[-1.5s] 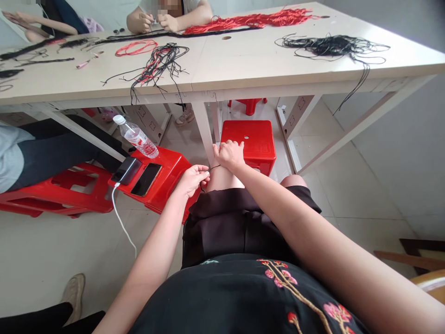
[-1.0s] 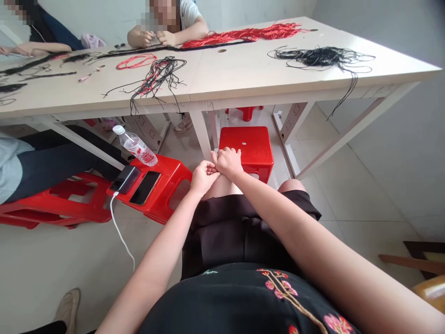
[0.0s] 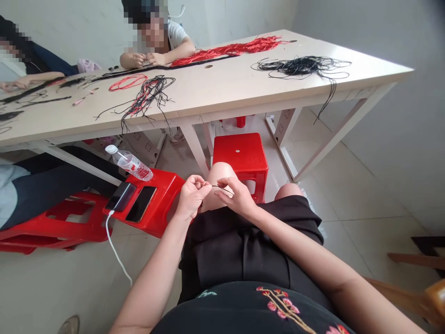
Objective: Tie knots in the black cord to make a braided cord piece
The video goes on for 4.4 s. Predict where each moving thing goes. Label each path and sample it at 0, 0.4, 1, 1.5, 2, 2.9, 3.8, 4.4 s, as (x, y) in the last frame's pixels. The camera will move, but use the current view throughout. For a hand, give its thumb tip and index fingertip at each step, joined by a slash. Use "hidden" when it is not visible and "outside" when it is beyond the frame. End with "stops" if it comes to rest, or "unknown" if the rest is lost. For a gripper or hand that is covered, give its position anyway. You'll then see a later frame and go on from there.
black cord: (216, 186) (216, 192) (216, 204) (212, 206) (221, 204) (221, 202) (216, 201) (215, 197)
left hand: (213, 185)/(202, 182) (216, 191)/(205, 186) (218, 206)/(210, 202) (215, 205)/(208, 201) (211, 207)/(204, 205) (209, 208)/(203, 207) (211, 202)/(203, 202) (211, 199)/(203, 198)
right hand: (217, 193)/(217, 187) (220, 190)/(221, 195) (217, 203)/(218, 203) (215, 204)/(214, 203) (232, 198)/(233, 200) (219, 230)/(215, 232) (218, 213)/(214, 202) (211, 203)/(217, 184)

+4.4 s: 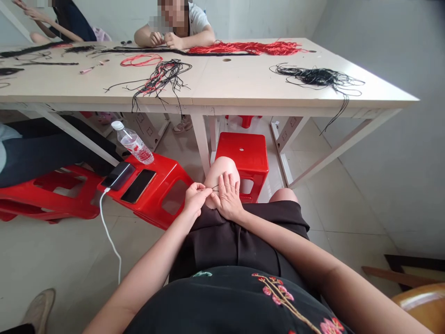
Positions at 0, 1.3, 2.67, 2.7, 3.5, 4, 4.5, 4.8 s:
black cord: (215, 189) (211, 172) stops
left hand: (211, 190)/(204, 188) (209, 173)/(200, 172) (210, 170)/(202, 169) (210, 170)/(203, 169) (212, 169)/(204, 168) (209, 171)/(204, 167) (207, 172)/(204, 167) (209, 172)/(207, 171)
right hand: (210, 195)/(219, 177) (216, 156)/(217, 160) stops

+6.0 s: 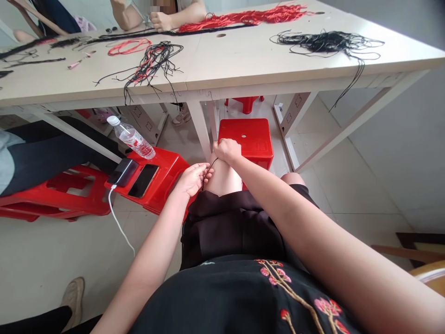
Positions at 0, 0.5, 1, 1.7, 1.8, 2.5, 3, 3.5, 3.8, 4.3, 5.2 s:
black cord: (211, 165) (211, 166) (210, 167) (216, 160) (218, 160) (229, 162) (219, 160) (155, 157) (157, 154) (167, 153) (179, 155)
left hand: (206, 167)/(209, 166) (205, 175)/(204, 169) (205, 179)/(203, 174) (216, 163)/(210, 157) (220, 161)/(214, 154) (218, 156)/(210, 150) (212, 156)/(202, 147) (120, 138)/(103, 132) (128, 141)/(114, 135) (147, 146)/(134, 138) (164, 148)/(150, 135)
right hand: (217, 143)/(219, 149) (217, 142)/(219, 150) (216, 143)/(219, 150) (216, 143)/(219, 149) (216, 142)/(219, 149) (221, 137)/(219, 145) (224, 166)/(221, 165) (218, 183)/(216, 183) stops

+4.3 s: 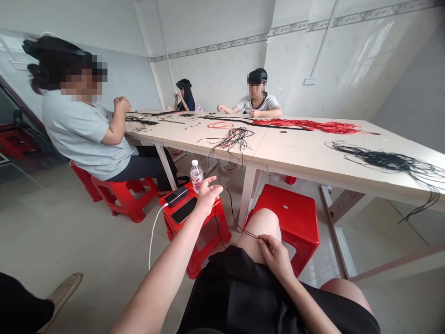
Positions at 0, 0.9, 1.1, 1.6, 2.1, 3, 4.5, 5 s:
black cord: (230, 197) (239, 202) (242, 204) (265, 218) (314, 262) (288, 239) (268, 235) (271, 239)
left hand: (224, 188)/(216, 179) (237, 195)/(230, 182) (241, 197)/(234, 183) (255, 212)/(249, 189) (306, 260)/(304, 232) (287, 237)/(280, 219) (259, 234)/(253, 229) (262, 238)/(258, 233)
right hand: (261, 241)/(259, 240) (262, 241)/(259, 240) (265, 245)/(263, 243) (272, 279)/(271, 282) unknown

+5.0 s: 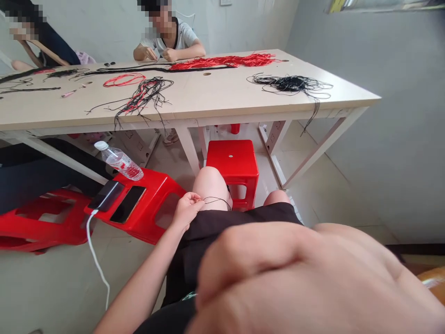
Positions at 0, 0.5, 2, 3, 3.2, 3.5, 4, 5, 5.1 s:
black cord: (216, 199) (213, 199) (203, 205) (205, 196) (205, 191) (205, 188) (206, 181) (210, 190) (210, 194)
left hand: (208, 203)/(202, 200) (205, 202)/(200, 200) (202, 207)/(195, 203) (205, 196)/(193, 190) (204, 193)/(192, 187) (203, 189)/(192, 183) (204, 184)/(194, 178) (210, 191)/(200, 187) (208, 197)/(199, 192)

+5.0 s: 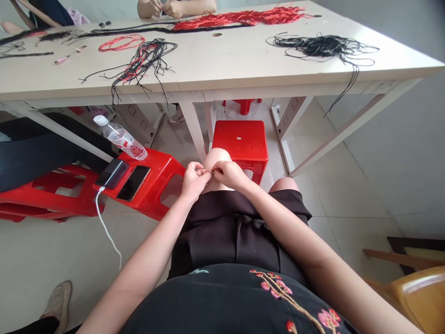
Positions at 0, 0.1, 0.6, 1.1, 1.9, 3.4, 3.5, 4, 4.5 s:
black cord: (212, 173) (212, 177) (218, 180) (217, 185) (211, 186) (204, 171) (204, 169) (205, 163) (205, 159)
left hand: (212, 174)/(201, 168) (210, 180)/(200, 174) (202, 192)/(193, 188) (204, 192)/(194, 190) (207, 191)/(198, 189) (202, 170)/(193, 168) (202, 169)/(193, 167) (203, 165)/(194, 162) (203, 161)/(195, 158)
right hand: (217, 171)/(212, 172) (220, 174)/(216, 173) (243, 165)/(237, 162) (240, 179)/(232, 172) (223, 204)/(213, 187) (204, 156)/(207, 145) (204, 155)/(207, 145) (206, 146)/(213, 138) (205, 142)/(215, 146)

